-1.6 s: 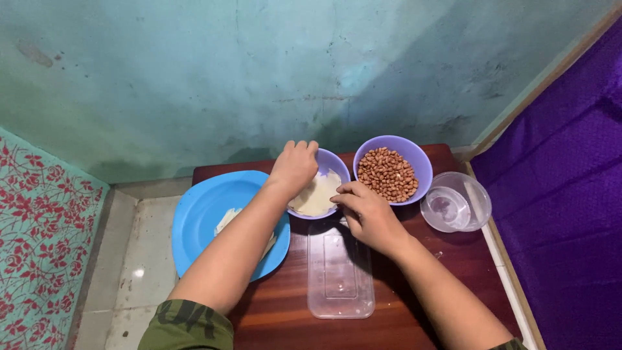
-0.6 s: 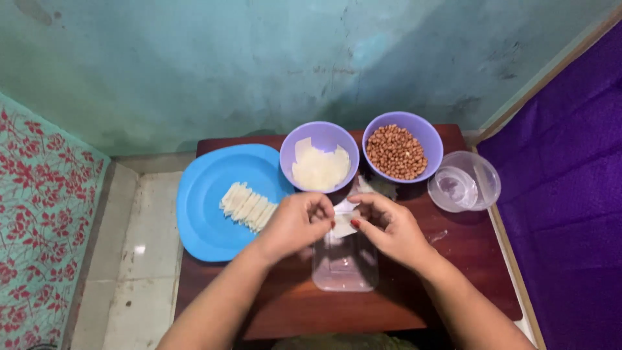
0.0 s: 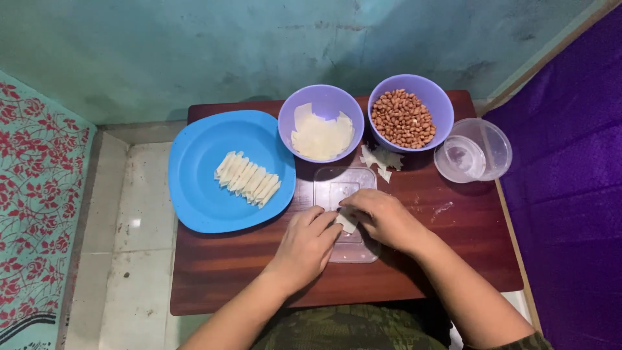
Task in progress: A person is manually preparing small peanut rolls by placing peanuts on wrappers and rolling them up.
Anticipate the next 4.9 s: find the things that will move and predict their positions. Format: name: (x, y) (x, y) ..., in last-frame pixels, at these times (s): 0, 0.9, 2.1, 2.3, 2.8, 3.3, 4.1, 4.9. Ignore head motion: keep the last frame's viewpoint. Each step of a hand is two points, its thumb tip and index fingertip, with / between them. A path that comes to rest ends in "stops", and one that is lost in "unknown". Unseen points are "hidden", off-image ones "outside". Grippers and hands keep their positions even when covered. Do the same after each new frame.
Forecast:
right hand: (358, 214)/(342, 206) (416, 182)/(404, 170) (389, 157)/(388, 154) (358, 230)/(355, 224) (353, 232)/(353, 229) (353, 239)/(351, 230) (349, 239)/(345, 233) (353, 238)/(349, 235)

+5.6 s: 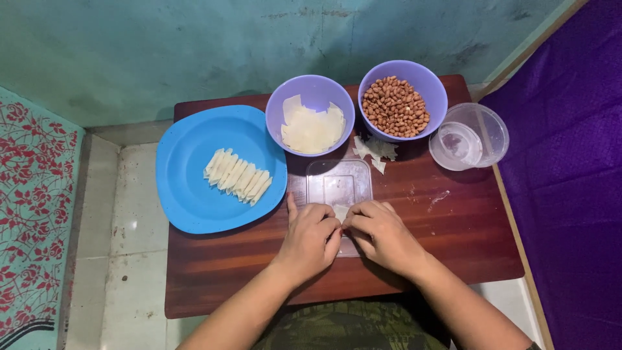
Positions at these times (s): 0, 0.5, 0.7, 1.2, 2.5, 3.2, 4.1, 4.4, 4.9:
right hand: (352, 231)/(349, 231) (351, 229)/(350, 228) (351, 230)/(351, 228) (354, 227)/(348, 223) (351, 226)/(351, 224) (352, 227)/(350, 223) (349, 224)/(350, 222) (349, 224)/(349, 219) (349, 223)/(348, 217)

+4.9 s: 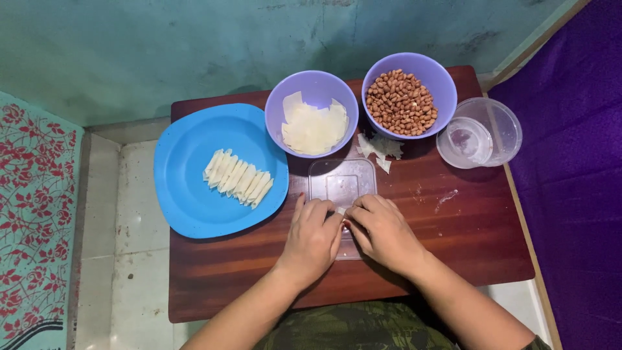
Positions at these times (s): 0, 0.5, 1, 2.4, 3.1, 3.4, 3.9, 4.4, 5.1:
small white pastry wrapper: (341, 212) (350, 219) stops
right hand: (349, 222)/(348, 217) (455, 188)/(440, 171) (468, 135)/(472, 162) (357, 244)/(351, 214) (364, 240)/(358, 210) (356, 244)/(348, 212) (357, 240)/(350, 209) (365, 236)/(359, 209) (354, 221)/(355, 218)

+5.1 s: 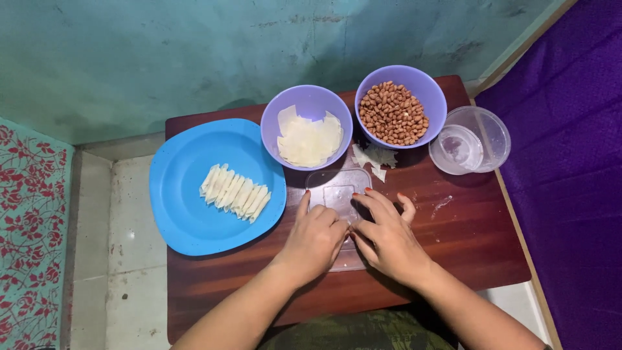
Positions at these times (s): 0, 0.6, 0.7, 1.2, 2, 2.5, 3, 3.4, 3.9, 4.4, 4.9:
small white pastry wrapper: (350, 230) (350, 230) (350, 230) (350, 228) (351, 228) (351, 227) (349, 226) (360, 166) (368, 144) (367, 152) (371, 161)
left hand: (346, 230)/(343, 228) (347, 235)/(343, 231) (347, 233)/(344, 227) (346, 233)/(346, 227) (348, 232)/(346, 226) (348, 232)/(346, 225) (345, 232)/(340, 227) (346, 184)/(351, 184) (355, 168)/(360, 163) (350, 174)/(357, 167) (371, 173)/(372, 173)
right hand: (354, 233)/(355, 229) (357, 236)/(355, 228) (358, 237)/(355, 228) (358, 237)/(353, 228) (358, 236)/(357, 227) (359, 236)/(355, 227) (363, 245)/(356, 227) (411, 207)/(395, 154) (360, 172)/(352, 146) (365, 171)/(366, 169) (364, 180)/(358, 175)

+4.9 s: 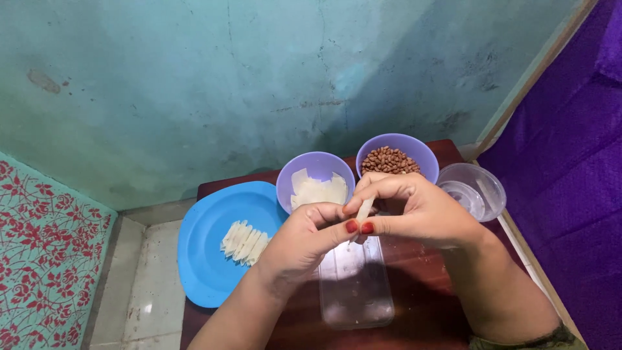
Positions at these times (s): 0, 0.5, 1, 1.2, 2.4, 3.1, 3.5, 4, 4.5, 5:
small white pastry wrapper: (363, 213) (368, 209) (354, 215) (351, 212) (329, 191) (352, 242) (353, 246) (355, 248) (359, 252) (359, 252)
left hand: (363, 222)/(366, 223) (355, 220)/(361, 215) (353, 212)/(357, 209) (349, 211)/(353, 206) (335, 198)/(330, 171) (346, 243)/(340, 222) (354, 254)/(354, 242) (351, 251)/(355, 245) (352, 257)/(356, 251) (352, 261)/(354, 252)
right hand: (356, 228)/(352, 224) (354, 224)/(356, 217) (354, 214)/(353, 213) (356, 209)/(353, 209) (343, 198)/(342, 198) (351, 249)/(350, 244) (358, 247)/(358, 247) (355, 260)/(353, 244) (356, 258)/(352, 254) (356, 257)/(352, 254)

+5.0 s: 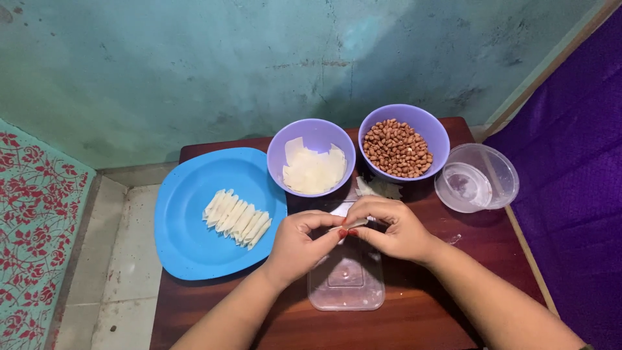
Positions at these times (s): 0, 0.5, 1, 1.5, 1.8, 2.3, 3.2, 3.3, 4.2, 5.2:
small white pastry wrapper: (352, 226) (349, 222) (346, 228) (348, 228) (343, 228) (333, 232) (219, 225) (221, 226) hidden hidden
left hand: (343, 235)/(346, 226) (339, 232)/(341, 224) (341, 235)/(343, 228) (340, 236)/(340, 228) (342, 237)/(341, 225) (336, 235)/(340, 219) (224, 225)/(230, 213) stops
right hand: (348, 231)/(344, 227) (350, 231)/(347, 221) (349, 232)/(346, 229) (348, 232)/(346, 232) (347, 228)/(345, 229) (345, 230)/(343, 230) (338, 235)/(337, 234) (338, 235)/(337, 234) (337, 236)/(336, 238) (334, 242)/(332, 241)

